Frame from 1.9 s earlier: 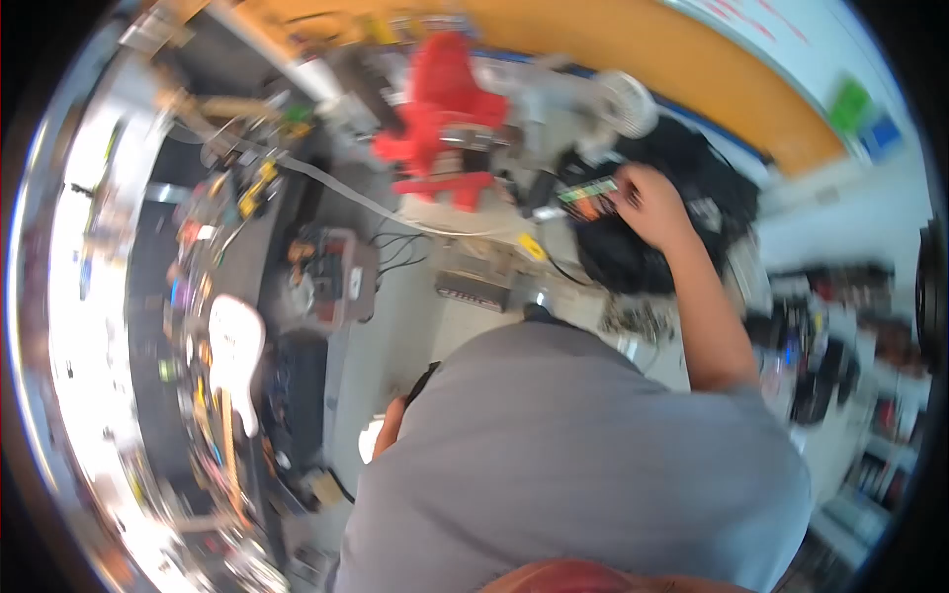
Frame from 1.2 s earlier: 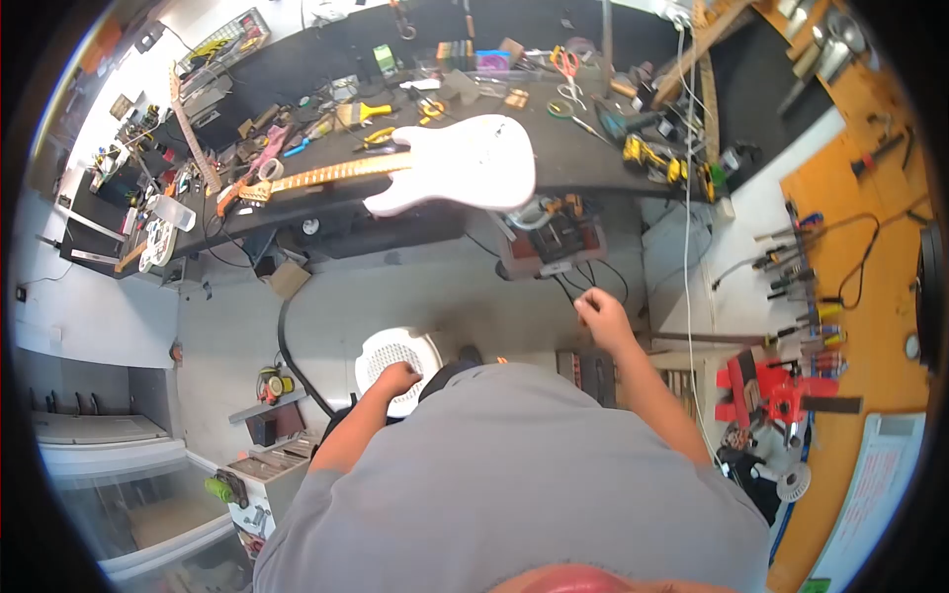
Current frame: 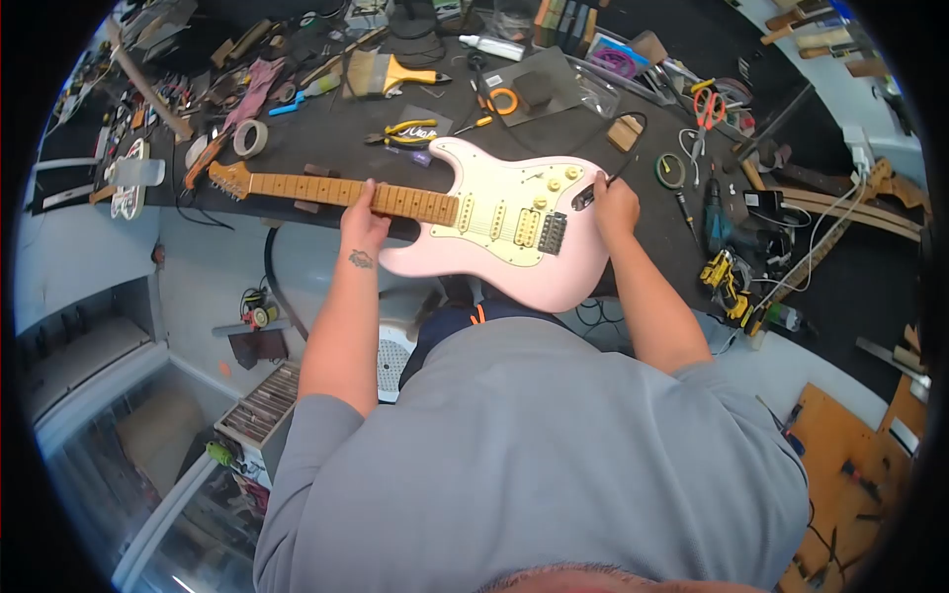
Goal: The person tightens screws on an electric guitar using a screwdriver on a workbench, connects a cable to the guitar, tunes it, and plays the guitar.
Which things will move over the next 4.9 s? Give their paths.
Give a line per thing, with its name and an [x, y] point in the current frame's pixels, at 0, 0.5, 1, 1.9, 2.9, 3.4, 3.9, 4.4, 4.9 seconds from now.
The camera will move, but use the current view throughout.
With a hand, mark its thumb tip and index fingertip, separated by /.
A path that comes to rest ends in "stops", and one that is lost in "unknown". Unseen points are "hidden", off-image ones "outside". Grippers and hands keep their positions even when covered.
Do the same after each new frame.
black guitar cable: [642, 133] [643, 138] [642, 137] [664, 114] [593, 144] stops
left hand: [371, 183]/[373, 186] [372, 182]/[371, 183] [372, 183]/[373, 183] [371, 187]/[380, 191] [351, 155]/[338, 112] [343, 158]/[340, 104] [341, 156]/[338, 97] [343, 157]/[337, 101] [346, 161]/[335, 106]
right hand: [600, 176]/[607, 192] [590, 178]/[605, 194] [594, 180]/[597, 195] [660, 153]/[659, 162] [452, 323]/[459, 323] [405, 301]/[409, 298] [397, 266]/[400, 262] [441, 276]/[444, 270] [464, 317]/[472, 308]

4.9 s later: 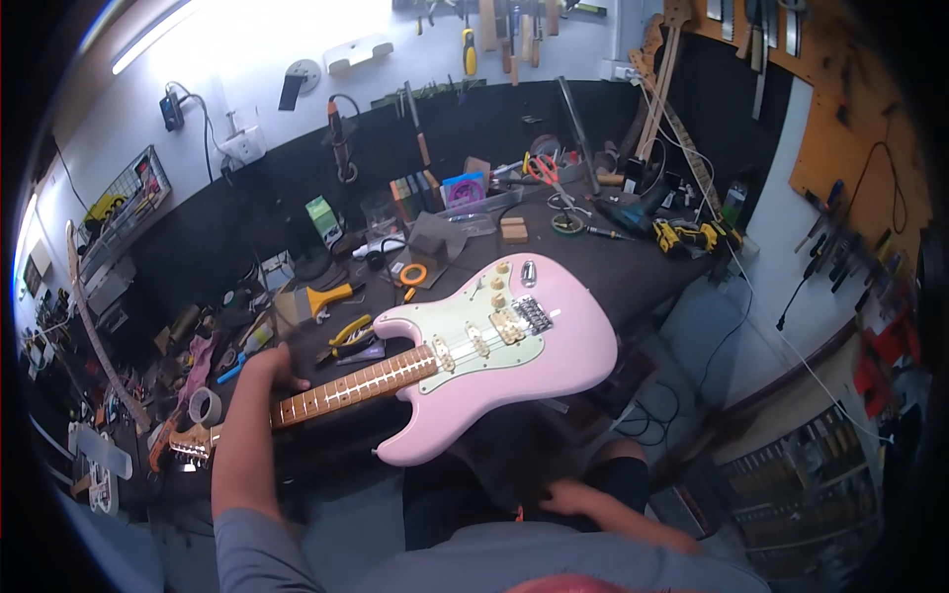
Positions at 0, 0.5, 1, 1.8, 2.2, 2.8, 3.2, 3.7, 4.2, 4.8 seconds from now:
yellow and black cordless drill: [688, 237] [688, 237] [688, 237] [688, 237] [683, 236] [683, 230] [731, 192] [722, 189] [707, 184] [694, 251]
left hand: [307, 392]/[278, 346] [306, 392]/[276, 353] [302, 389]/[283, 352] [302, 390]/[282, 352] [294, 396]/[275, 349] [295, 391]/[280, 346] [302, 384]/[283, 349] [548, 277]/[545, 257] [533, 290]/[520, 242] [270, 397]/[266, 387]
right hand: [539, 505]/[540, 493] [550, 487]/[550, 475] [562, 491]/[564, 480] [627, 368]/[630, 375] [693, 236]/[681, 214] [687, 237]/[679, 218] [731, 211]/[723, 199] [651, 194]/[651, 187] [666, 207]/[676, 196] [672, 248]/[684, 255]

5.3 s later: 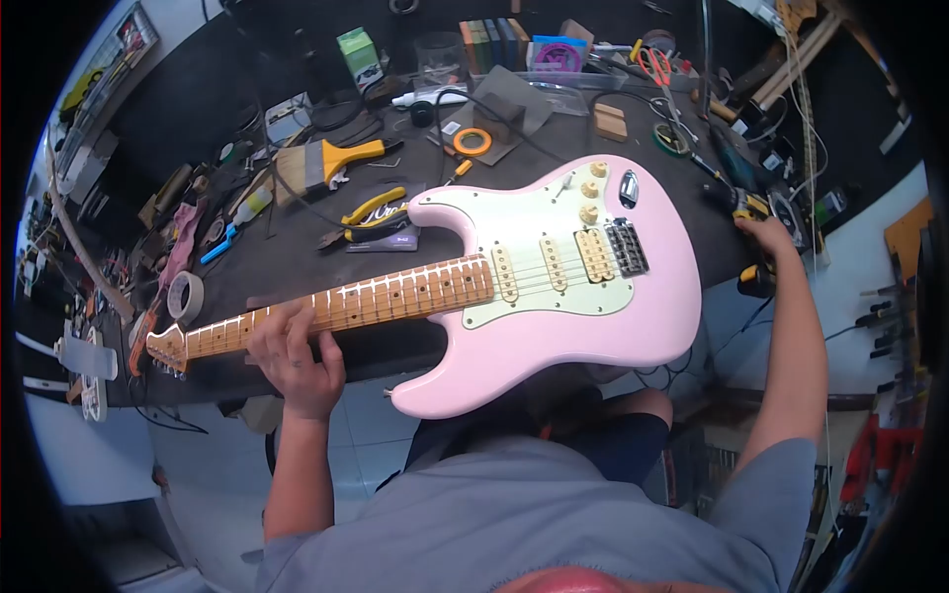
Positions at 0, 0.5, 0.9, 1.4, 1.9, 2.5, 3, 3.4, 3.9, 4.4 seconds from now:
pink electric guitar: [519, 274] [502, 272] [489, 277] [472, 263] stops
yellow and black screwdriver: hidden hidden hidden hidden hidden [104, 292] [111, 288] [116, 282] [63, 330] [143, 257]
left hand: [320, 334]/[310, 310] [319, 335]/[306, 319] [319, 336]/[299, 302] [308, 375]/[285, 312] outside [185, 526]/[192, 522] [195, 566]/[201, 563] [178, 552]/[184, 549] [109, 417]/[116, 412] [124, 314]/[142, 310]
right hand: [738, 224]/[751, 230] [484, 158]/[476, 147] [425, 176]/[411, 159] [572, 349]/[572, 340] [458, 373]/[472, 367] [211, 446]/[225, 446] [103, 313]/[108, 313] [108, 308]/[113, 306] [73, 363]/[79, 372] [133, 367]/[144, 363]

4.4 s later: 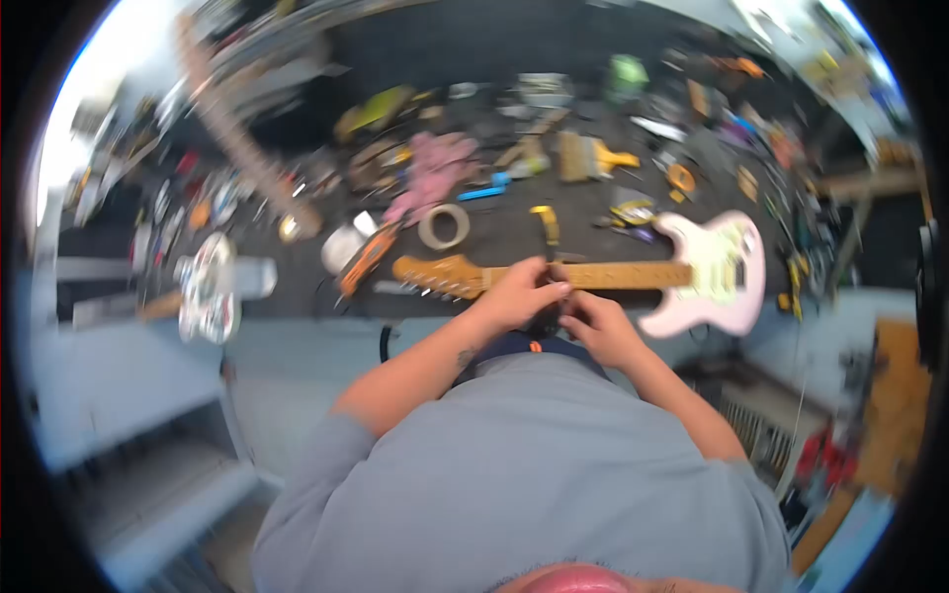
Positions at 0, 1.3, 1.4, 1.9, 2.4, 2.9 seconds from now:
yellow and black screwdriver: [552, 242] [734, 262] [733, 261] [728, 261] [737, 238] [743, 232]
left hand: [556, 289]/[557, 282] [728, 290]/[722, 282] [725, 289]/[719, 282] [723, 281]/[722, 275] [744, 265]/[742, 261] [744, 266]/[740, 262]
right hand: [558, 323]/[563, 319] [641, 328]/[631, 319] [660, 324]/[649, 314] [677, 313]/[665, 300] [631, 356]/[624, 351] [651, 355]/[649, 346]

